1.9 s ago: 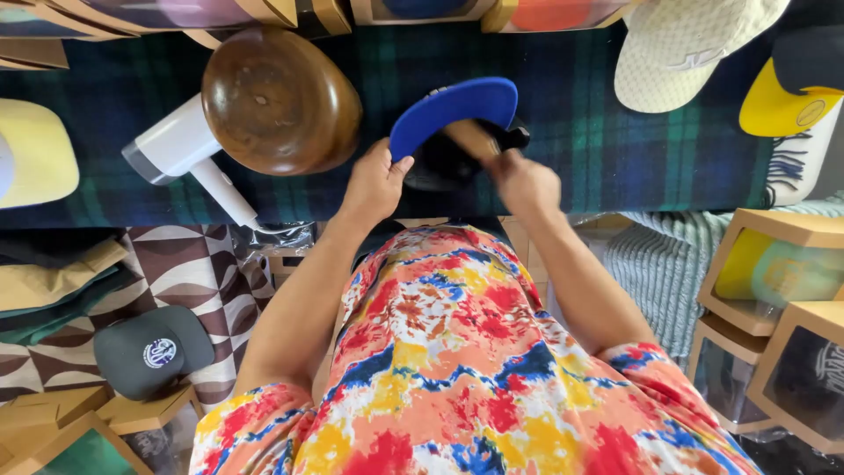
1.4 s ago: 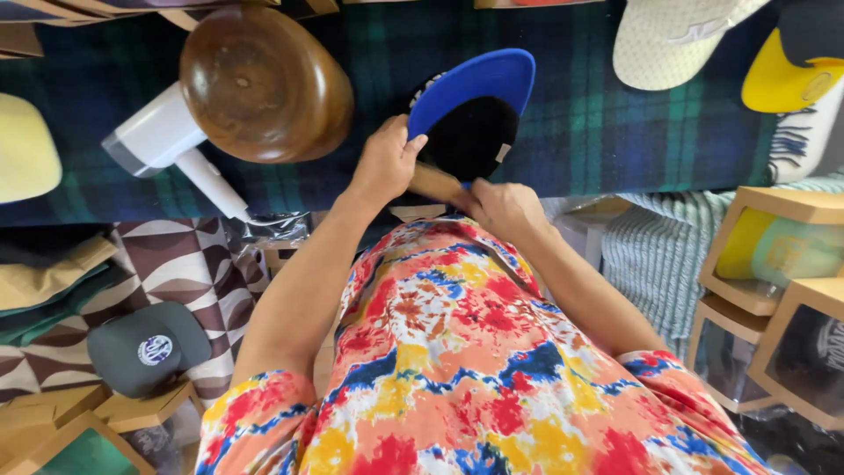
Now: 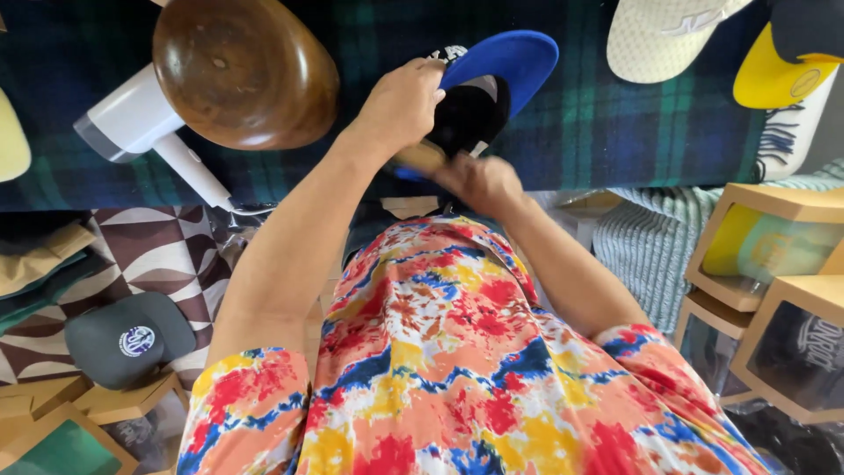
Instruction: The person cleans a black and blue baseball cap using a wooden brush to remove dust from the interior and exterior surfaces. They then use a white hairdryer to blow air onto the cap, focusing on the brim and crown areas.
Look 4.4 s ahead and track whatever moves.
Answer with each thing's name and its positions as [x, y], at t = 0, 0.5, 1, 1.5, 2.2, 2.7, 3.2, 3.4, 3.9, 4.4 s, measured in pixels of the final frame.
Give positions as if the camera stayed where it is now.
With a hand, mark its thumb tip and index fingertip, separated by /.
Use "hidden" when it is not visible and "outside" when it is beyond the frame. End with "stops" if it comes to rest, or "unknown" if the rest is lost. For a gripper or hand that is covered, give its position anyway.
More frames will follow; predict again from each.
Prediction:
wooden brush: [430, 164] [484, 139] [452, 154] [495, 129] [477, 122] [457, 176] [483, 118] [457, 160] [482, 123] [449, 170]
right hand: [439, 180]/[463, 169] [501, 164]/[521, 171] [458, 170]/[478, 169] [504, 152]/[522, 172] [486, 150]/[501, 156] [474, 189]/[500, 194] [489, 137]/[504, 152] [473, 181]/[497, 184] [486, 144]/[502, 153] [464, 188]/[493, 191]

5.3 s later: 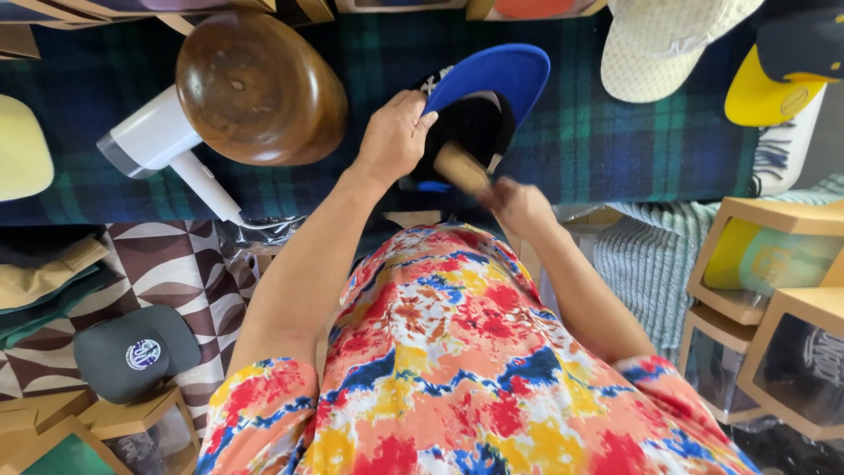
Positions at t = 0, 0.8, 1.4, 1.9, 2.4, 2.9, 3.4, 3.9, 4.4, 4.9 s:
black and blue baseball cap: [477, 112] [446, 112] [443, 122] [455, 111] [448, 115] [456, 126] [460, 122] [463, 126] [450, 125] [463, 138]
wooden brush: [468, 175] [486, 157] [501, 137] [523, 120] [431, 156] [472, 141] [476, 122] [424, 149] [454, 164] [511, 117]
left hand: [436, 111]/[429, 108] [419, 171]/[415, 160] [392, 176]/[370, 159] [408, 99]/[405, 86] [412, 182]/[405, 171] [415, 186]/[409, 176] [411, 185]/[408, 171] [415, 193]/[411, 176] [403, 186]/[402, 178] [396, 180]/[395, 173]
right hand: [481, 194]/[499, 199] [505, 183]/[512, 176] [512, 166]/[524, 165] [537, 157]/[548, 154] [450, 177]/[444, 164] [485, 163]/[487, 152] [486, 153]/[489, 137] [440, 176]/[438, 153] [475, 183]/[474, 167] [517, 145]/[519, 118]

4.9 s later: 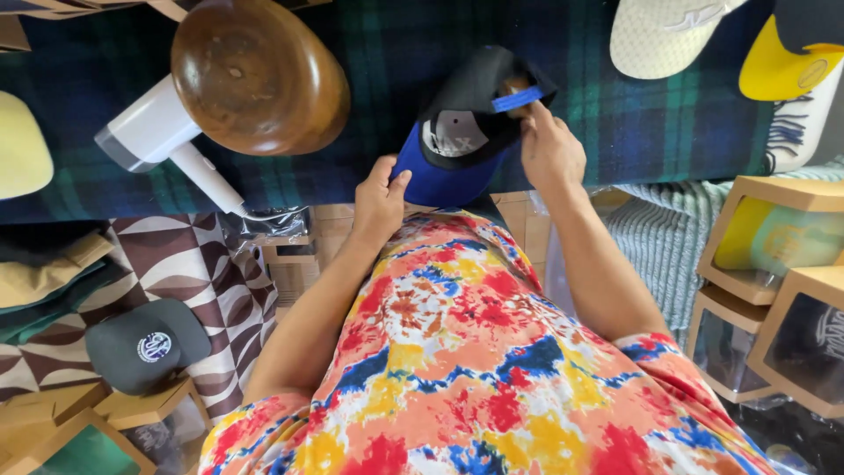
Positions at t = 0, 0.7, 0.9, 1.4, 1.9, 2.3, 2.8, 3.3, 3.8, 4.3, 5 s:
black and blue baseball cap: [471, 124] [461, 123] [469, 109] [474, 107] [473, 105] [483, 97] [477, 97] [469, 92] [473, 68] [472, 89] [486, 106]
wooden brush: [521, 100] [492, 127] [508, 118] [506, 114] [455, 148] [469, 138] [494, 112] [505, 142] [444, 221] [465, 111] [456, 178]
left hand: [404, 169]/[402, 162] [407, 124]/[409, 105] [418, 127]/[374, 77] [412, 149]/[405, 144] [412, 132]/[404, 126] [419, 147]/[412, 145] [419, 137]/[413, 128] [411, 91]/[404, 73] [431, 71]/[422, 67] [456, 47]/[456, 24] [456, 72]/[464, 72]
right hand: [527, 130]/[529, 101] [511, 158]/[516, 147] [519, 141]/[520, 130] [514, 147]/[526, 141] [465, 181]/[473, 173] [483, 169]/[491, 164] [499, 143]/[515, 144] [525, 169]/[532, 167] [467, 231]/[477, 225] [475, 130]/[493, 127] [474, 197]/[494, 191]

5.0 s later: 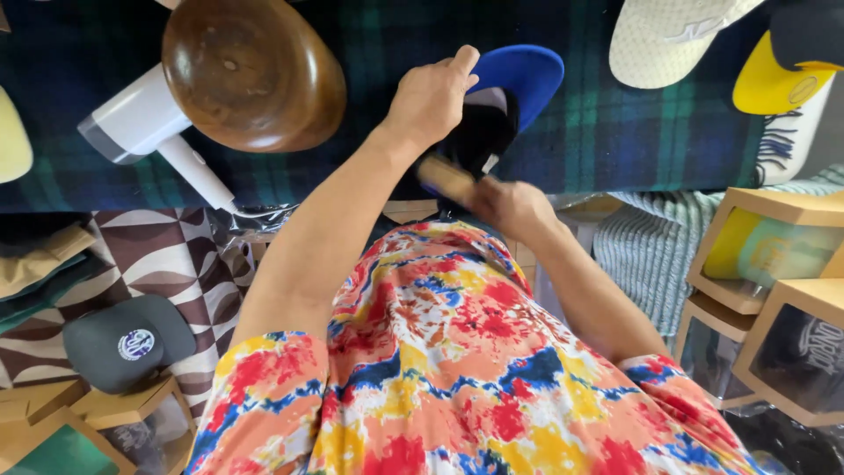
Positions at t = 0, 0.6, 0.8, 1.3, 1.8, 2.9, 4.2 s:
black and blue baseball cap: [488, 113] [490, 108] [477, 100] [463, 72] [474, 88] [464, 124] [467, 129]
wooden brush: [454, 183] [469, 163] [491, 156] [553, 130] [516, 121] [443, 148] [478, 136]
left hand: [459, 78]/[468, 79] [463, 76]/[467, 77] [485, 32]/[488, 8] [448, 160]/[444, 166] [433, 124]/[426, 112] [434, 179]/[429, 173] [424, 176]/[418, 173]
right hand: [471, 203]/[491, 198] [483, 192]/[495, 187] [510, 187]/[522, 192] [556, 164]/[552, 173] [524, 158]/[530, 150] [458, 166]/[464, 160] [497, 168]/[500, 165]

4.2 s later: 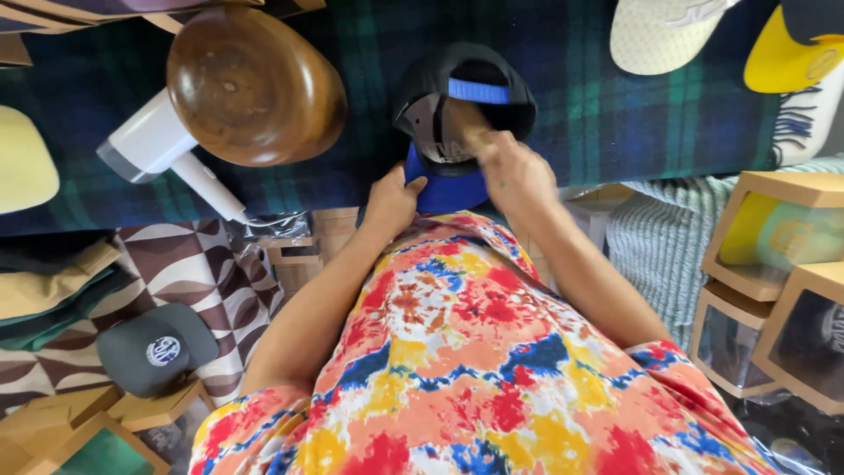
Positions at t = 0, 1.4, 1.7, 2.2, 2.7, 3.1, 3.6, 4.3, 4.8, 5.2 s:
black and blue baseball cap: [462, 124] [454, 114] [444, 119] [455, 114] [452, 103] [463, 106] [448, 102] [429, 111] [361, 216] [273, 114]
wooden brush: [472, 132] [484, 128] [466, 49] [428, 98] [450, 150] [501, 123] [553, 144] [537, 126] [523, 108] [523, 108]
left hand: [421, 175]/[416, 172] [408, 153]/[393, 132] [404, 171]/[403, 139] [390, 137]/[399, 132] [393, 144]/[390, 133] [402, 155]/[401, 144] [402, 181]/[424, 161] [416, 208]/[439, 188] [284, 195]/[281, 145] [182, 57]/[181, 54]
right hand: [493, 163]/[496, 159] [500, 167]/[521, 150] [479, 91]/[486, 89] [447, 126]/[457, 129] [465, 177]/[480, 183] [501, 151]/[522, 161] [544, 175]/[552, 168] [505, 72]/[505, 42] [390, 150]/[392, 127] [270, 13]/[282, 4]

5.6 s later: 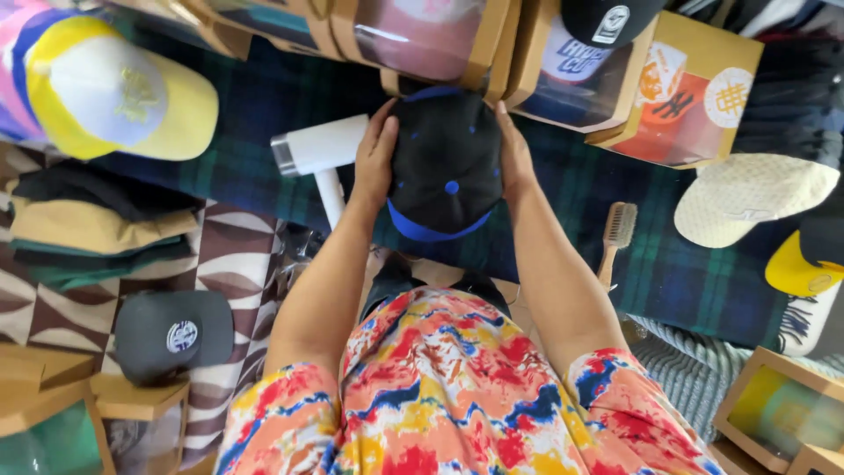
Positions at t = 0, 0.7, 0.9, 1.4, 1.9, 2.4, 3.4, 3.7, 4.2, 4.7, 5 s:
black and blue baseball cap: [444, 164] [527, 214] [510, 216] [504, 218] [519, 212] [510, 216] stops
wooden brush: [615, 240] [615, 240] [615, 240] [615, 240] [615, 240] [615, 240] [615, 240] [621, 229] [620, 238] [530, 260] [610, 142]
left hand: [392, 117]/[392, 98] [503, 152]/[512, 137] [480, 149]/[492, 146] [450, 243]/[449, 237] [468, 192]/[459, 162] [439, 222]/[427, 208] [475, 286]/[471, 284] [453, 268]/[439, 250] [469, 261]/[448, 225] [450, 257]/[443, 244] [452, 250]/[441, 238]
right hand: [488, 95]/[479, 100] [606, 175]/[595, 153] [569, 175]/[551, 159] [532, 264]/[538, 249] [584, 210]/[592, 184] [504, 156]/[498, 136] [513, 129]/[520, 147] [610, 241]/[629, 233] [600, 272]/[609, 263] [559, 287]/[569, 284] [615, 182]/[637, 149]

